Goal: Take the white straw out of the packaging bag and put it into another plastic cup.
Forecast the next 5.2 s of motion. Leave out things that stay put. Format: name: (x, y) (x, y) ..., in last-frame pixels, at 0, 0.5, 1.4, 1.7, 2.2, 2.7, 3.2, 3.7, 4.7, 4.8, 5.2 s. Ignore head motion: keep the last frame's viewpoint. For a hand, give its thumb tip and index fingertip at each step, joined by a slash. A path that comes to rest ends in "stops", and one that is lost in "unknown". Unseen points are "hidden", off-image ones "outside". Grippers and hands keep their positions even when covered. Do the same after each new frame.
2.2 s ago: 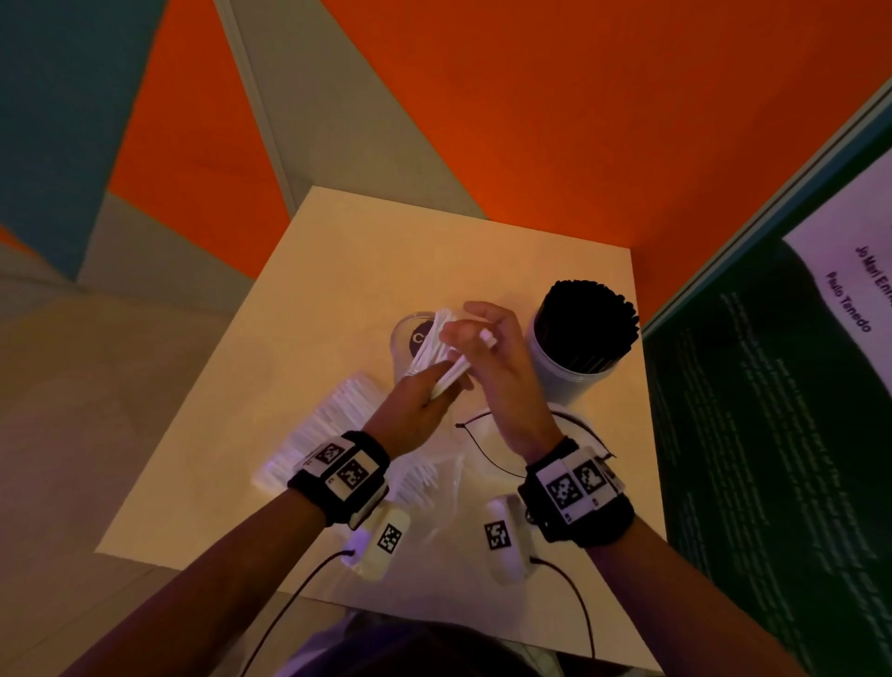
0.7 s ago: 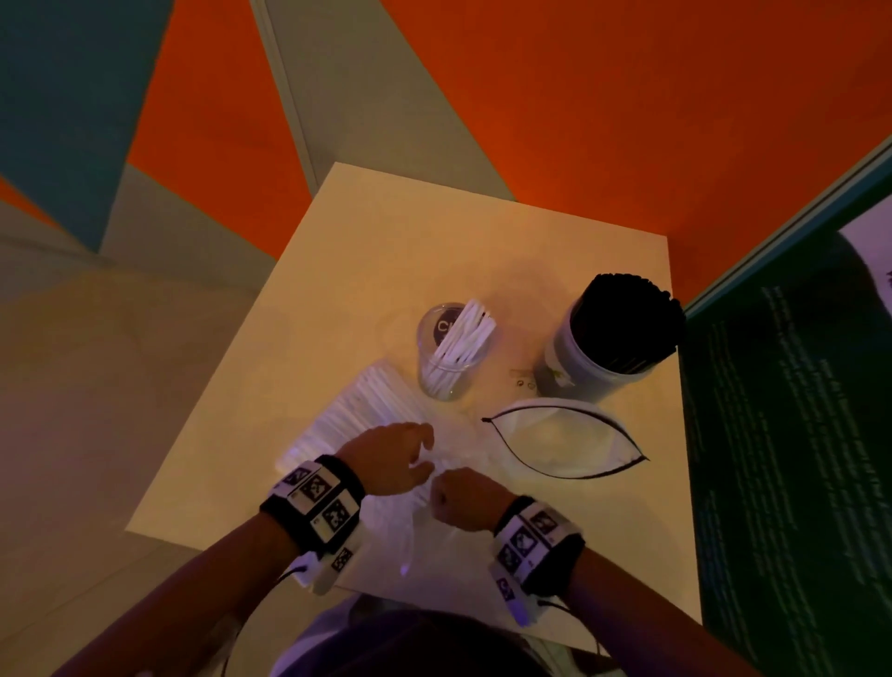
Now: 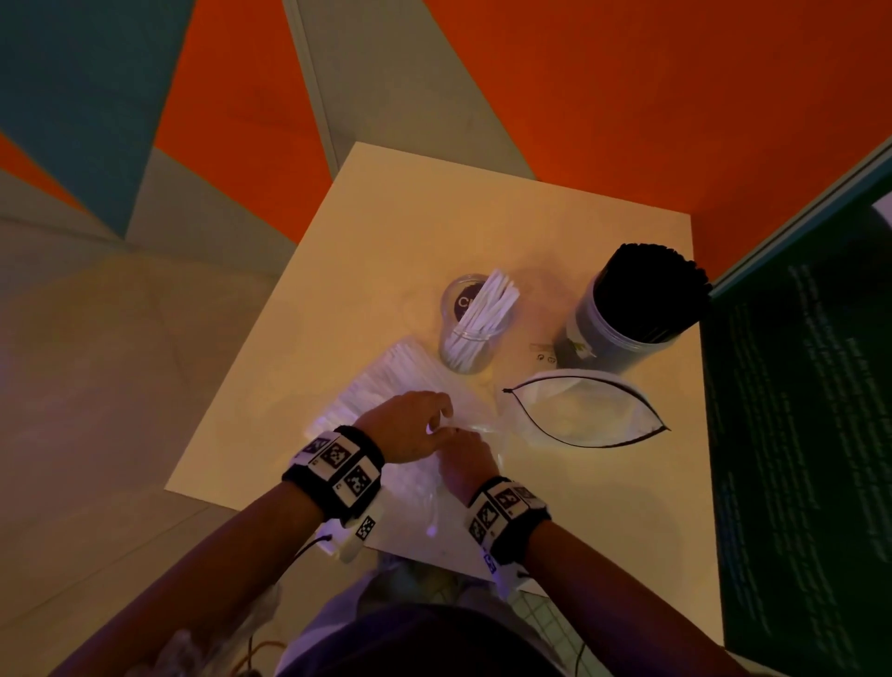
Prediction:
clear plastic bag of white straws: (397, 412) (411, 410) (460, 394) (460, 394) (460, 394) (460, 394) (401, 402) (388, 407) (444, 422) stops
bunch of white straws: hidden (503, 445) (527, 366) (535, 303) (535, 269) hidden hidden hidden hidden hidden hidden
bunch of white straws: hidden hidden hidden hidden hidden hidden hidden hidden (542, 342) (535, 335) (522, 311)
left hand: (453, 428)/(450, 415) (492, 451)/(492, 401) (526, 378)/(524, 378) (532, 327)/(528, 332) (473, 329)/(461, 322) (472, 330)/(462, 311) (458, 425)/(465, 411) (453, 422)/(455, 413) (513, 359)/(513, 359) (507, 354)/(508, 355) (507, 331)/(512, 336)
right hand: (449, 447)/(441, 434) (527, 440)/(528, 436) (578, 273)/(524, 306) (536, 287)/(547, 261) (548, 237)/(565, 207) (515, 397)/(502, 403) (445, 445)/(443, 437) (448, 438)/(449, 430) (608, 239)/(589, 272) (631, 220)/(579, 255) (556, 239)/(530, 251)

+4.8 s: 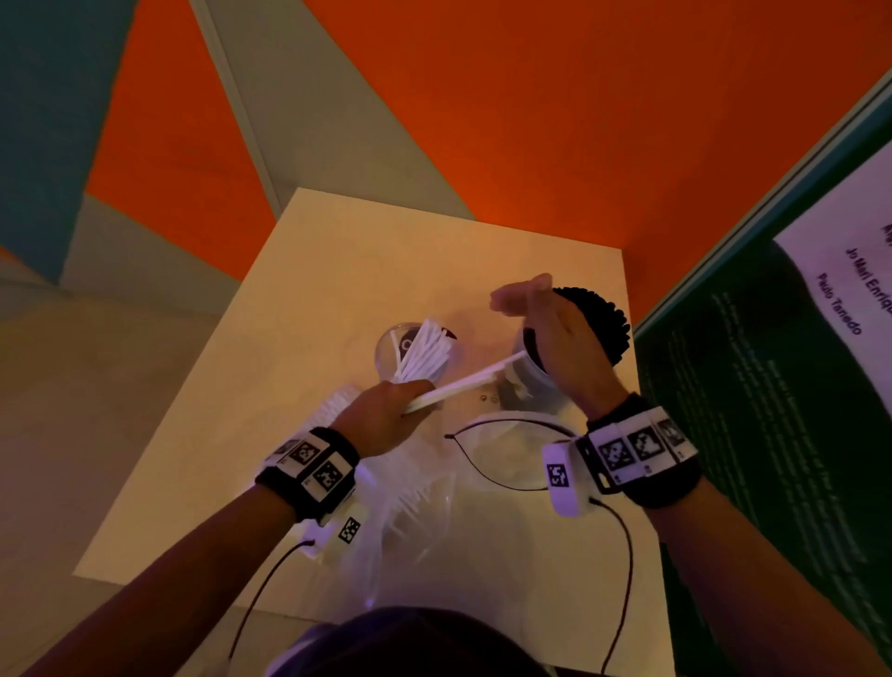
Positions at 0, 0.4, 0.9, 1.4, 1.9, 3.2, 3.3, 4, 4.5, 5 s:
clear plastic bag of white straws: (383, 475) (383, 475) (383, 475) (383, 475) (383, 475) (383, 475) (383, 475) (383, 475) (383, 475) (324, 464)
clear plastic cup: (408, 359) (408, 359) (408, 359) (414, 365) (416, 369) (396, 361) (391, 362) (400, 363) (402, 371) (402, 371)
bunch of white straws: (463, 382) (443, 363) (467, 304) hidden hidden hidden hidden hidden hidden hidden
left hand: (435, 404)/(438, 404) (434, 380)/(441, 385) (430, 387)/(388, 297) (419, 391)/(393, 324) (417, 391)/(389, 322) (411, 388)/(379, 324) (409, 387)/(385, 327) (418, 389)/(380, 323) (395, 457)/(374, 406) (362, 479)/(358, 474)
right hand: (530, 277)/(489, 308) (462, 297)/(444, 306) (485, 277)/(485, 254) (449, 330)/(449, 312) (438, 388)/(441, 396) (366, 345)/(391, 302) (361, 340)/(366, 322) (410, 307)/(405, 298) (434, 443)/(420, 454) (365, 489)/(361, 474)

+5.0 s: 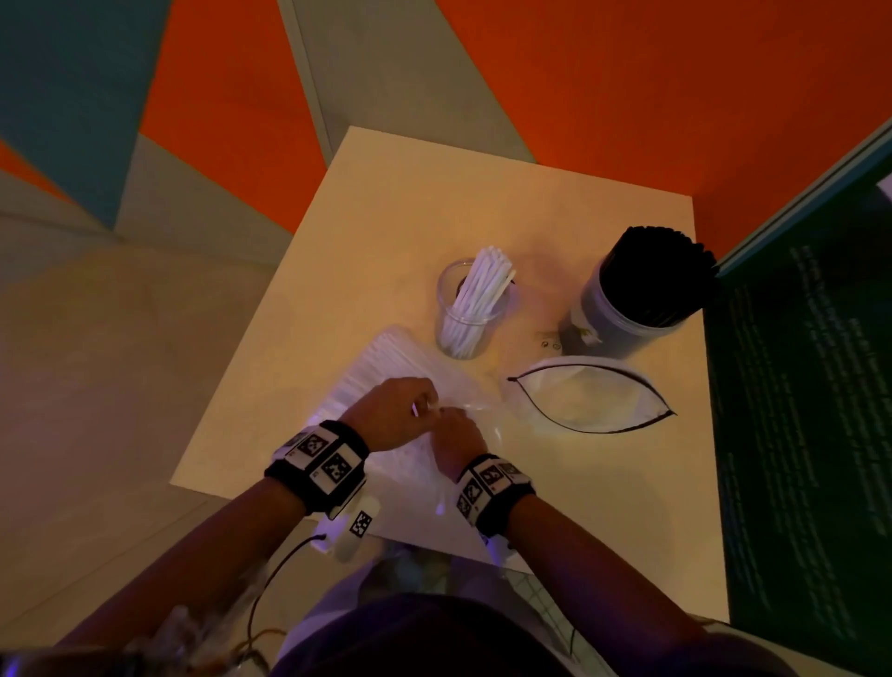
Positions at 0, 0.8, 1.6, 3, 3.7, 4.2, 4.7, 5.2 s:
clear plastic bag of white straws: (397, 398) (392, 400) (444, 370) (444, 370) (395, 390) (392, 403) (393, 394) (403, 396)
bunch of white straws: hidden hidden (540, 366) (502, 279) hidden hidden hidden hidden
left hand: (439, 411)/(434, 407) (439, 415)/(434, 408) (551, 374)/(548, 354) (472, 331)/(447, 285) (452, 419)/(445, 411) (449, 423)/(441, 414) (460, 420)/(448, 409) (552, 445)/(543, 365)
right hand: (433, 424)/(427, 411) (440, 442)/(438, 416) (567, 354)/(579, 362) (511, 251)/(505, 236) (452, 436)/(450, 437) (458, 428)/(463, 406) (464, 426)/(465, 419) (593, 393)/(593, 394)

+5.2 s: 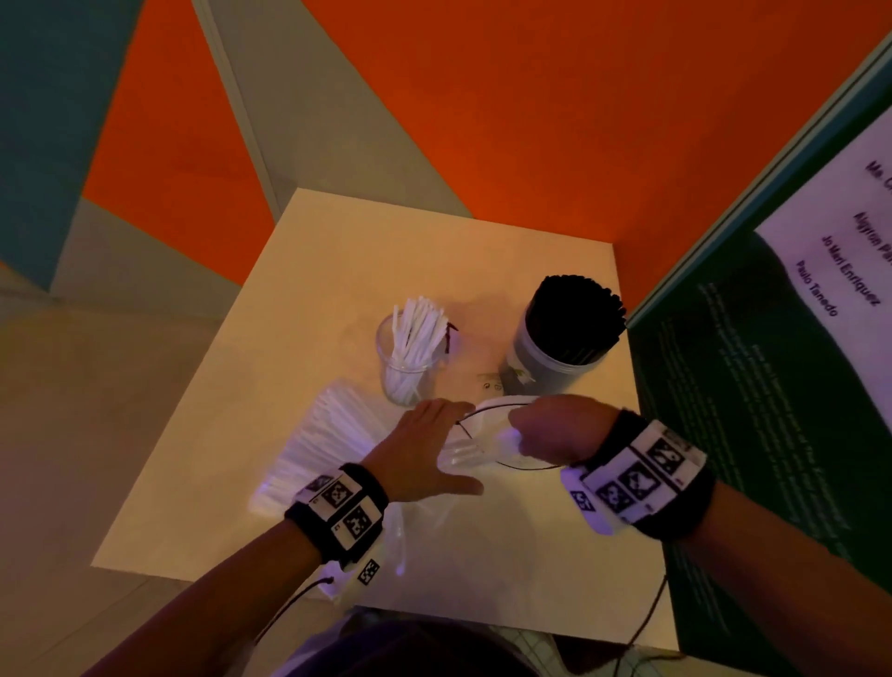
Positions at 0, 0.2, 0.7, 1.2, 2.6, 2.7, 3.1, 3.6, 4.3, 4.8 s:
clear plastic bag of white straws: (341, 447) (386, 457) (386, 457) (386, 457) (386, 457) (386, 457) (386, 457) (342, 444) (336, 441) (339, 436)
bunch of white straws: (485, 445) (494, 410) (449, 369) (469, 279) hidden hidden hidden hidden hidden hidden
left hand: (484, 485)/(474, 407) (497, 424)/(492, 397) (445, 380)/(446, 381) (435, 352)/(396, 287) (427, 369)/(395, 312) (429, 374)/(390, 310) (428, 438)/(404, 403) (397, 455)/(396, 438) (397, 454)/(399, 438) (496, 462)/(490, 396)
right hand: (518, 430)/(522, 431) (508, 404)/(526, 397) (478, 296)/(453, 313) (490, 250)/(489, 238) (413, 303)/(416, 290) (426, 295)/(426, 279) (447, 453)/(439, 468) (392, 467)/(385, 459) (399, 479)/(401, 463) (544, 398)/(548, 408)

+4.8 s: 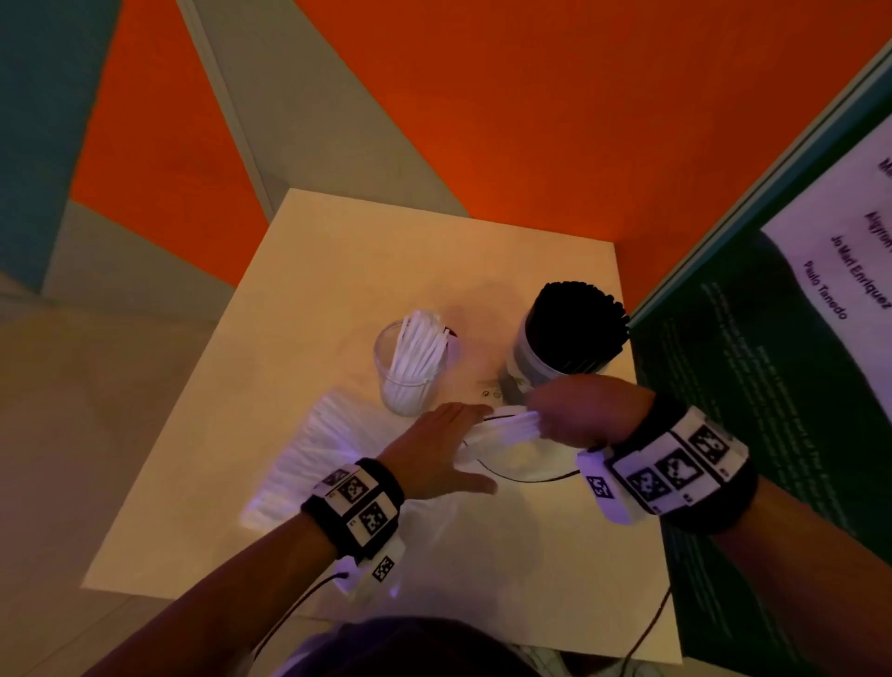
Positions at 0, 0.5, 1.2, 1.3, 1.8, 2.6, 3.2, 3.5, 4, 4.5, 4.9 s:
clear plastic bag of white straws: (334, 454) (389, 462) (389, 462) (389, 462) (389, 462) (335, 468) (335, 470) (334, 462) (395, 462) stops
bunch of white straws: (502, 430) (445, 376) (461, 300) (449, 322) hidden hidden hidden hidden hidden hidden hidden
bunch of white straws: hidden hidden hidden hidden hidden hidden (429, 490) (502, 461) (453, 386) (436, 340) (443, 325)
left hand: (497, 481)/(490, 410) (435, 392)/(435, 389) (418, 373)/(402, 341) (411, 386)/(396, 362) (417, 470)/(393, 446) (388, 480)/(384, 476) (407, 485)/(399, 465) (489, 497)/(485, 432) (431, 409)/(435, 409) (444, 361)/(446, 332) (426, 390)/(378, 311)
right hand: (546, 414)/(550, 423) (476, 300)/(439, 332) (476, 272)/(485, 233) (467, 293)/(466, 263) (477, 395)/(460, 387) (391, 497)/(382, 484) (455, 498)/(453, 490) (540, 433)/(539, 439) (504, 290)/(475, 308) (430, 328)/(437, 307) (449, 301)/(443, 280)

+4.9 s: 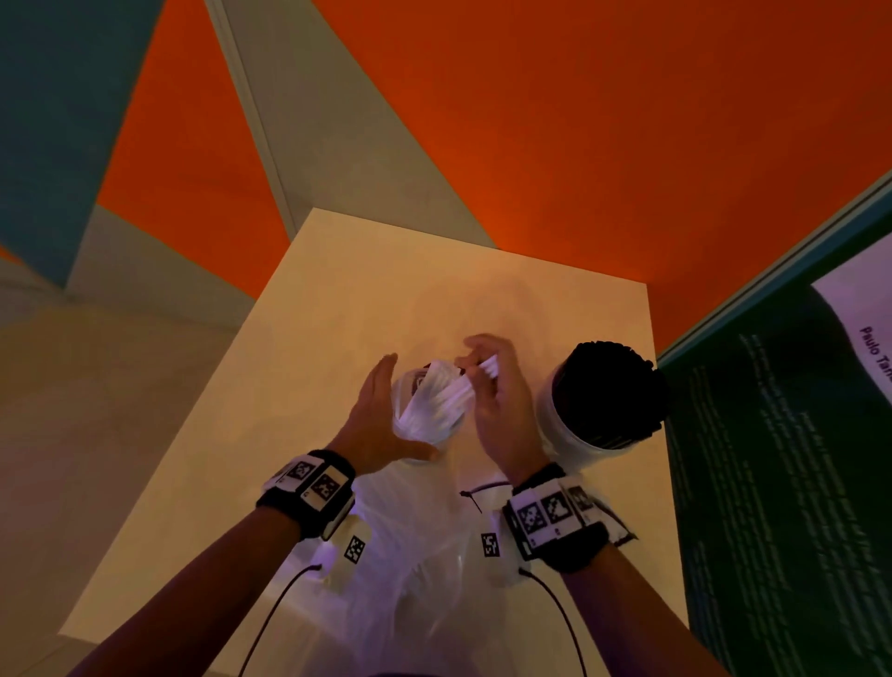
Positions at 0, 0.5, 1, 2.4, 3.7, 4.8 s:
clear plastic bag of white straws: (397, 523) (397, 523) (397, 523) (326, 539) (367, 568) (367, 568)
bunch of white straws: hidden hidden hidden hidden (514, 496) (458, 441)
left hand: (437, 450)/(392, 357) (443, 442)/(422, 365) (446, 442)/(403, 366) (396, 561)/(400, 532) (506, 504)/(505, 480) (444, 457)/(453, 460)
right hand: (470, 364)/(465, 342) (388, 388)/(398, 361) (421, 368)/(423, 349) (397, 550)/(389, 547) (538, 507)/(546, 516) (506, 363)/(452, 390)

